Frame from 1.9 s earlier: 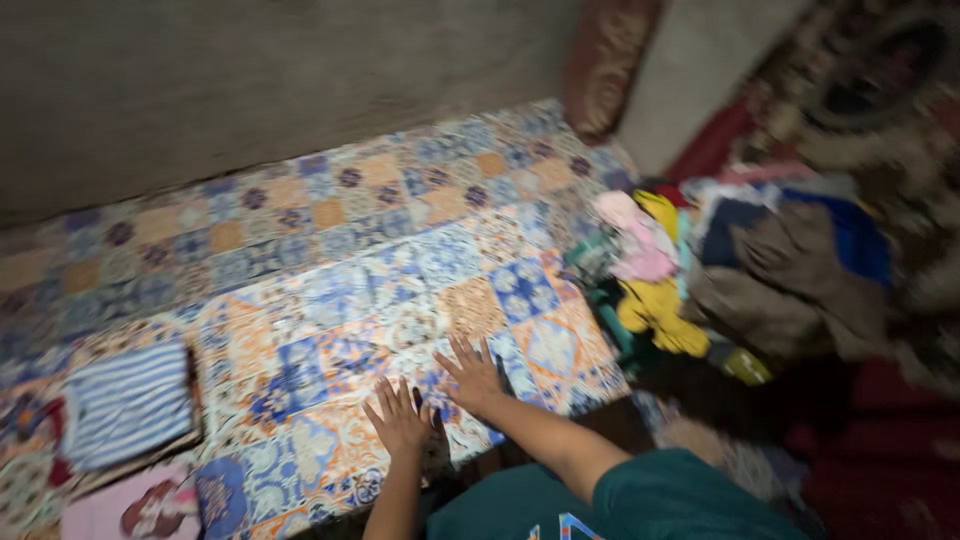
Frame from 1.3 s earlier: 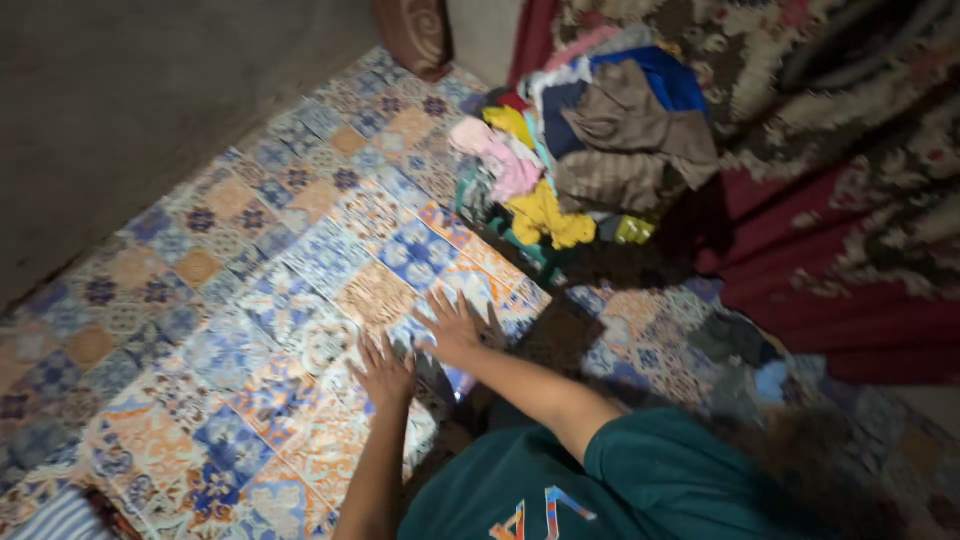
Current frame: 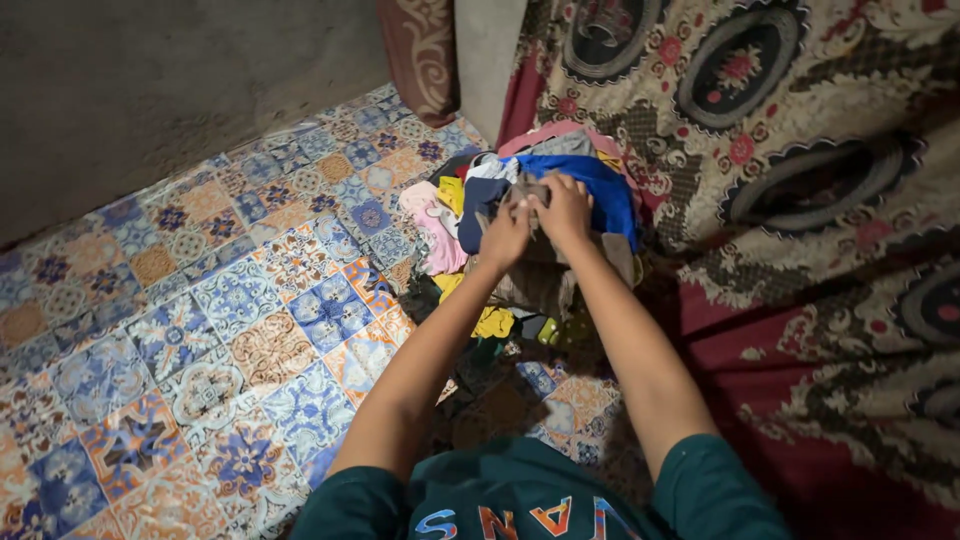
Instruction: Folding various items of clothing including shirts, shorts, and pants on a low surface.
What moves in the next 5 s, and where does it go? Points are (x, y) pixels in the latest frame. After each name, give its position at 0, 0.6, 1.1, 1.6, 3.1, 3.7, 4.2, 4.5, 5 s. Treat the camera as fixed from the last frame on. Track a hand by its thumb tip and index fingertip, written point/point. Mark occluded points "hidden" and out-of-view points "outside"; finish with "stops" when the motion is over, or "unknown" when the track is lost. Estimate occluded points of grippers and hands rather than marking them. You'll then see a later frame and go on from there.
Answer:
brown polo shirt with navy collar: (528, 218) (532, 220) (510, 268) (107, 463) (98, 420) (119, 416) (139, 419) (124, 426) (107, 412)
left hand: (526, 202)/(510, 198) (516, 198)/(526, 195) (489, 183)/(502, 188) outside (144, 520)/(118, 526) (143, 525)/(134, 500) (164, 522)/(146, 512) (124, 460)/(92, 465) (104, 423)/(100, 426)
right hand: (528, 201)/(540, 180) (552, 206)/(545, 201) (527, 198)/(530, 155) (455, 223)/(454, 214) (215, 408)/(196, 398) (298, 415)/(261, 407) (319, 424)/(286, 418) (272, 392)/(265, 379) (233, 367)/(235, 335)

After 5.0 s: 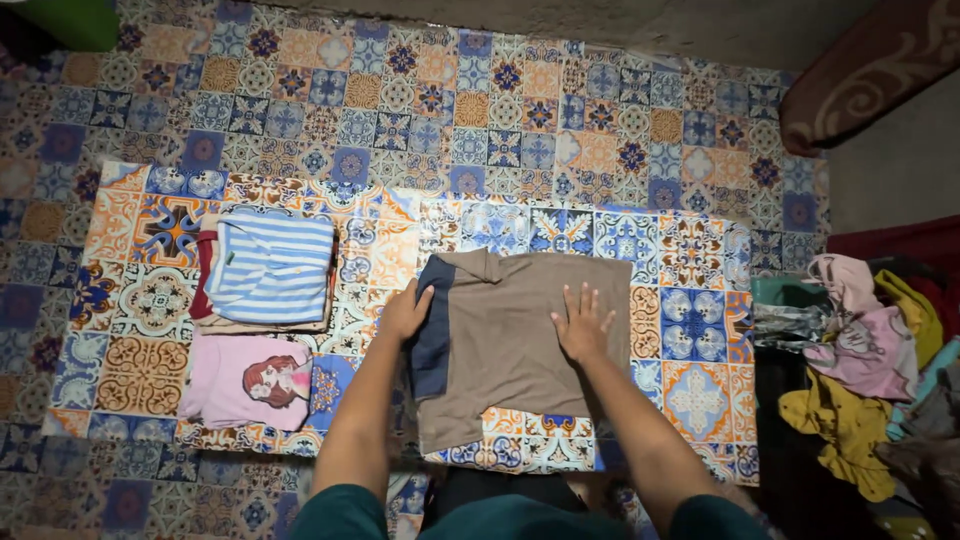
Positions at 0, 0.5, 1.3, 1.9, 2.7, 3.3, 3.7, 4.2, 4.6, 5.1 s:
left hand: (433, 289)/(417, 279) (433, 270)/(418, 269) (440, 232)/(433, 235) (481, 343)/(475, 313) (432, 406)/(404, 382) (427, 414)/(414, 413) (437, 419)/(424, 426) (430, 350)/(435, 353) (439, 350)/(420, 339) (422, 366)/(409, 363)
right hand: (551, 316)/(567, 285) (559, 305)/(576, 279) (583, 259)/(592, 259) (544, 349)/(564, 319) (563, 429)/(576, 387) (605, 429)/(584, 402) (610, 430)/(586, 407) (621, 379)/(613, 371) (610, 365)/(648, 346) (620, 372)/(644, 360)

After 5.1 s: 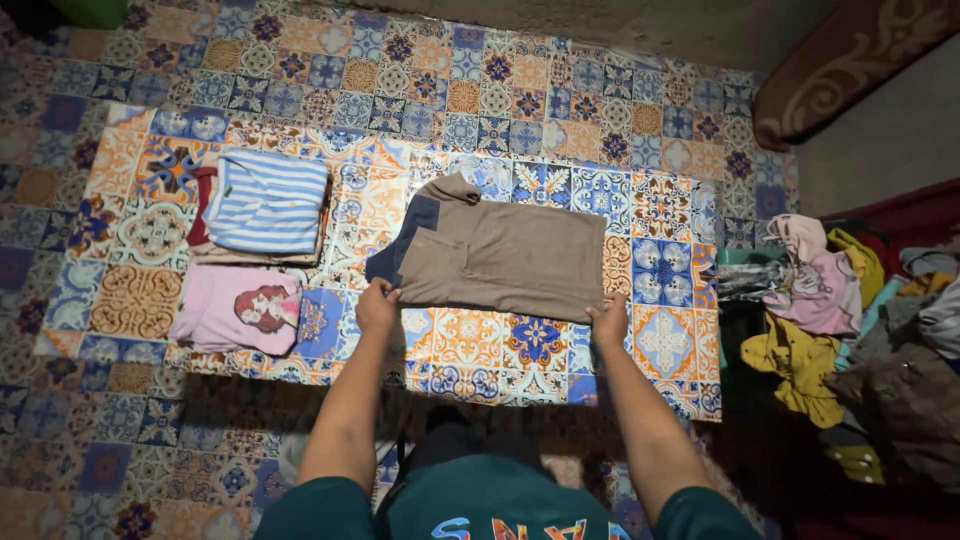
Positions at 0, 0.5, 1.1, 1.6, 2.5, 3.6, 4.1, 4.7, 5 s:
brown polo shirt with navy collar: (495, 252) (489, 263) (499, 264) (493, 261) (491, 274) (490, 289) (492, 288) (461, 283) (440, 282)
left hand: (400, 291)/(387, 289) (387, 304)/(378, 301) (428, 327)/(429, 303) (425, 272)/(418, 261) (419, 214)/(414, 214) (449, 300)/(446, 271) (463, 318)/(456, 290) (443, 304)/(439, 293) (390, 272)/(408, 271)
right hand: (586, 308)/(607, 296) (586, 311)/(604, 302) (545, 331)/(555, 299) (551, 284)/(561, 270) (584, 253)/(580, 243) (539, 287)/(559, 264) (579, 292)/(602, 296) (511, 257)/(524, 244) (421, 277)/(430, 249)

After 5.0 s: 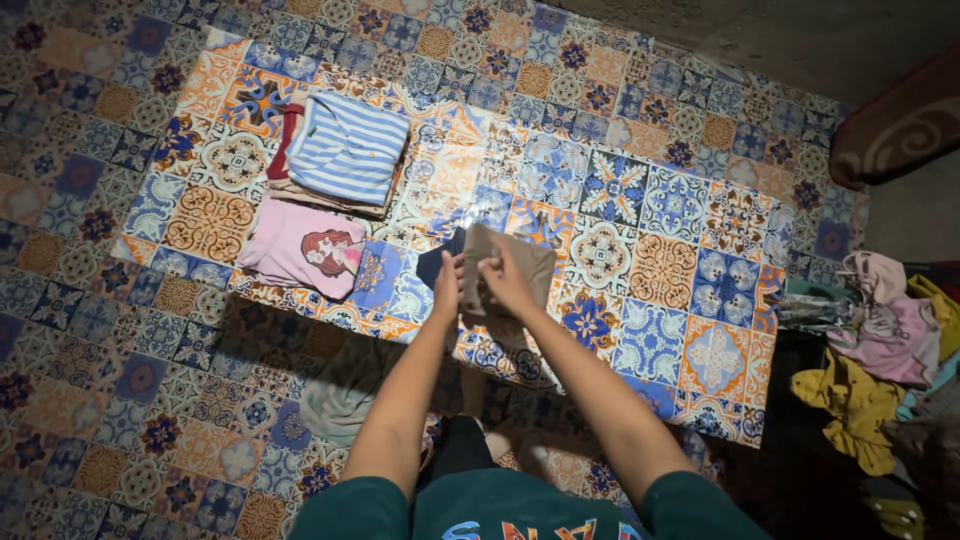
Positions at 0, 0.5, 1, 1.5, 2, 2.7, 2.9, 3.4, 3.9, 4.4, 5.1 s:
brown polo shirt with navy collar: (498, 273) (491, 274) (492, 276) (553, 238) (536, 269) (546, 264) (549, 264) (541, 292) (543, 352) (490, 396) (383, 336)
left hand: (448, 253)/(463, 255) (458, 279)/(454, 253) (497, 264)/(478, 262) (521, 190)/(538, 205) (504, 252)/(495, 252) (530, 297)/(523, 263) (527, 290)/(518, 263) (524, 307)/(510, 285) (519, 354)/(521, 327) (470, 374)/(470, 352) (365, 338)/(359, 315)
right hand: (483, 264)/(495, 237) (521, 289)/(535, 264) (524, 282)/(531, 274) (552, 275)/(526, 240) (529, 337)/(504, 314) (540, 297)/(563, 268) (554, 297)/(581, 278) (553, 319)/(568, 297) (566, 361)/(569, 337) (522, 383)/(516, 367) (417, 316)/(415, 307)

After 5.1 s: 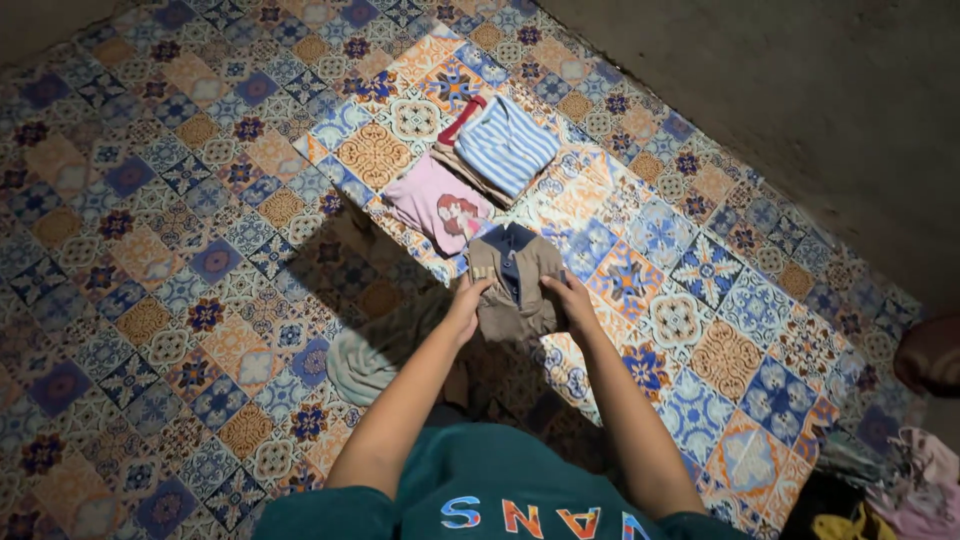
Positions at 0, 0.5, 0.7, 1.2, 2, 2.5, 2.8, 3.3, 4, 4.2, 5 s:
brown polo shirt with navy collar: (514, 279) (509, 177) (501, 141) (484, 122) (485, 121) (509, 119) stops
left hand: (491, 280)/(490, 263) (489, 185)/(482, 176) (486, 152)/(477, 143) (491, 148)/(462, 154) (506, 193)/(481, 181) (492, 246)/(493, 213) (494, 272)/(494, 236) (570, 309)/(574, 269) (769, 460)/(782, 417) (857, 522)/(890, 489) outside
right hand: (546, 278)/(543, 273) (538, 167)/(535, 163) (528, 128)/(524, 127) (520, 120)/(526, 107) (522, 133)/(539, 115) (526, 240)/(545, 218) (548, 279)/(572, 254) (607, 343)/(646, 327) (789, 483)/(851, 485) (870, 537)/outside outside

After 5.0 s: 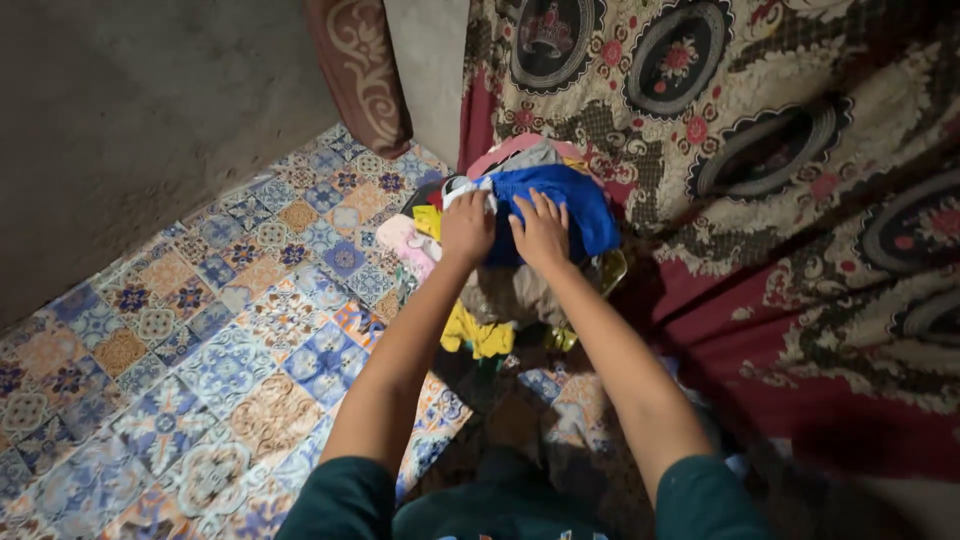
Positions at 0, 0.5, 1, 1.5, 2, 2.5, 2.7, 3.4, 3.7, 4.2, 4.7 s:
blue shorts with white trim: (543, 210) (536, 242) (539, 246) (312, 452) outside outside outside outside outside (197, 460) (138, 363)
left hand: (491, 216)/(487, 193) (478, 207)/(465, 215) (461, 300)/(453, 287) (222, 445)/(214, 425) outside outside outside outside outside outside outside
right hand: (510, 221)/(516, 198) (517, 234)/(528, 222) (488, 301)/(498, 283) (337, 477)/(344, 445) outside outside outside (149, 436)/(111, 441) (119, 415)/(125, 403) (249, 286)/(234, 277) outside

